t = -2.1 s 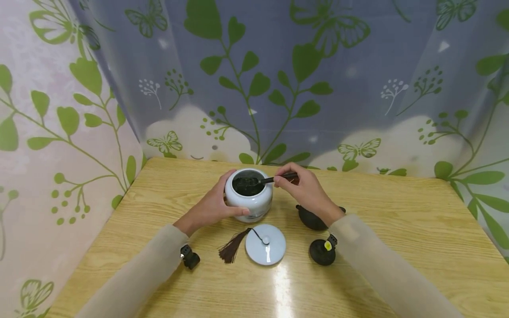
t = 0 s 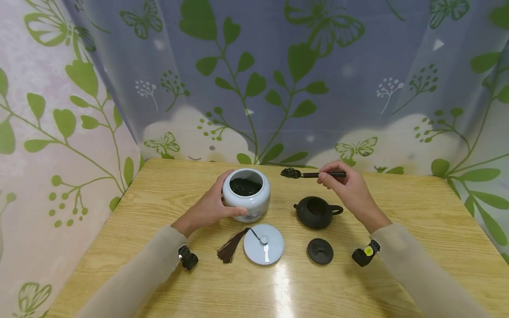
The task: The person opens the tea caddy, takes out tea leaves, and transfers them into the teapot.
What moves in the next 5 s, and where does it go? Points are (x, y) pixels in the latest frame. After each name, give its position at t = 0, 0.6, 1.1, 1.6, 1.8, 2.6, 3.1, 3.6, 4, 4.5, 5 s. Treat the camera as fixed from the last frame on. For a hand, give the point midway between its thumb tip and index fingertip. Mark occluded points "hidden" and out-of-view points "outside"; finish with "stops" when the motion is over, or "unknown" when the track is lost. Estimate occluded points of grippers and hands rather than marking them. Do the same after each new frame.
dark wooden tea scoop: (313, 175) (332, 183) (342, 194) (342, 202) (342, 204) (341, 204) (341, 202) (340, 201) (339, 199) (335, 191) (313, 181)
right hand: (317, 172) (335, 181) (344, 191) (345, 198) (346, 199) (341, 200) (340, 200) (341, 199) (341, 197) (337, 189) (316, 179)

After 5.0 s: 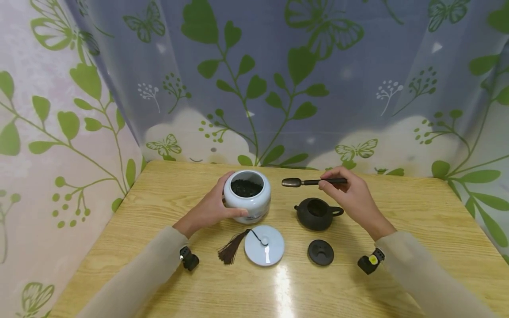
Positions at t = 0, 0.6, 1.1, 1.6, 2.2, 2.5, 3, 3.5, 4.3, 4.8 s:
dark wooden tea scoop: (313, 182) (283, 177) (269, 181) (261, 185) (257, 186) (257, 185) (265, 181) (272, 180) (299, 176) (318, 180)
right hand: (317, 181) (289, 174) (272, 178) (260, 184) (258, 182) (260, 181) (270, 178) (278, 175) (305, 173) (322, 177)

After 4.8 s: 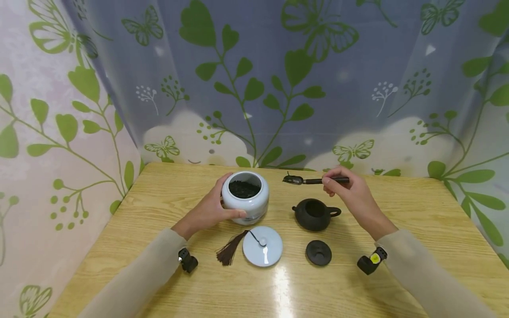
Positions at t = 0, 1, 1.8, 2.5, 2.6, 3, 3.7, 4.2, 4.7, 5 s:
dark wooden tea scoop: (315, 181) (342, 201) (345, 206) (343, 205) (343, 205) (343, 205) (350, 202) (369, 197) (377, 201) (377, 204)
right hand: (319, 178) (344, 196) (344, 203) (342, 201) (341, 202) (341, 202) (349, 199) (364, 196) (373, 199) (372, 203)

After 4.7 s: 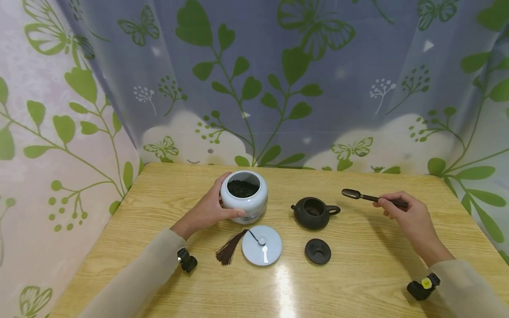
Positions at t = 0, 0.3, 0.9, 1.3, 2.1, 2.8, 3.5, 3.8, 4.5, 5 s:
dark wooden tea scoop: (372, 199) (373, 203) (373, 209) (368, 213) (367, 217) (357, 207) stops
left hand: (239, 189) (239, 189) (239, 190) (239, 190) (238, 189) (235, 190) (223, 212) (233, 221) (264, 222) (282, 214)
right hand: (372, 197) (372, 201) (369, 208) (366, 214) (363, 219) (362, 212) (345, 210) (334, 214) (312, 226) (310, 239)

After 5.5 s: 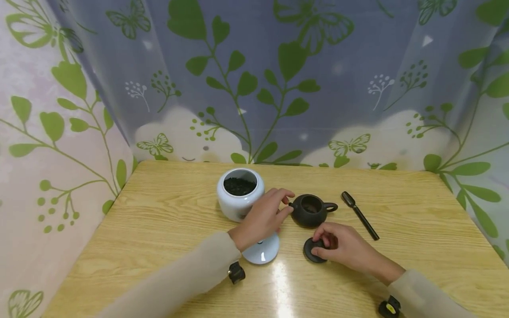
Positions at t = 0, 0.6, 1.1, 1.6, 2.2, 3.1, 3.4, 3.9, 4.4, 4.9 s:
small black teapot lid: (314, 250) (315, 248) (316, 247) (323, 226) (325, 204) (312, 204) stops
left hand: (292, 199) (293, 201) (293, 201) (293, 201) (293, 201) (293, 201) (293, 201) (294, 202) (293, 208) (275, 223)
right hand: (310, 242) (312, 242) (315, 242) (321, 222) (324, 200) (309, 200) (308, 201) (308, 201) (307, 198) (289, 207)

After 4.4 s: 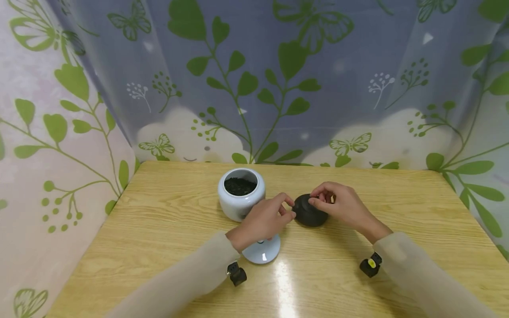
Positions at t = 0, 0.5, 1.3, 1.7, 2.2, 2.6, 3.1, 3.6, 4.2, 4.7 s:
white ceramic caddy lid with tassel: (262, 248) (262, 248) (262, 248) (262, 248) (262, 248) (256, 245) (253, 245) (251, 244) (249, 241) (243, 229)
left hand: (293, 208) (275, 222) (232, 216) (224, 195) (234, 186) stops
right hand: (308, 197) (289, 206) (257, 225) (251, 230) (248, 232) (255, 237) (256, 237) (257, 238) (255, 235) (253, 221)

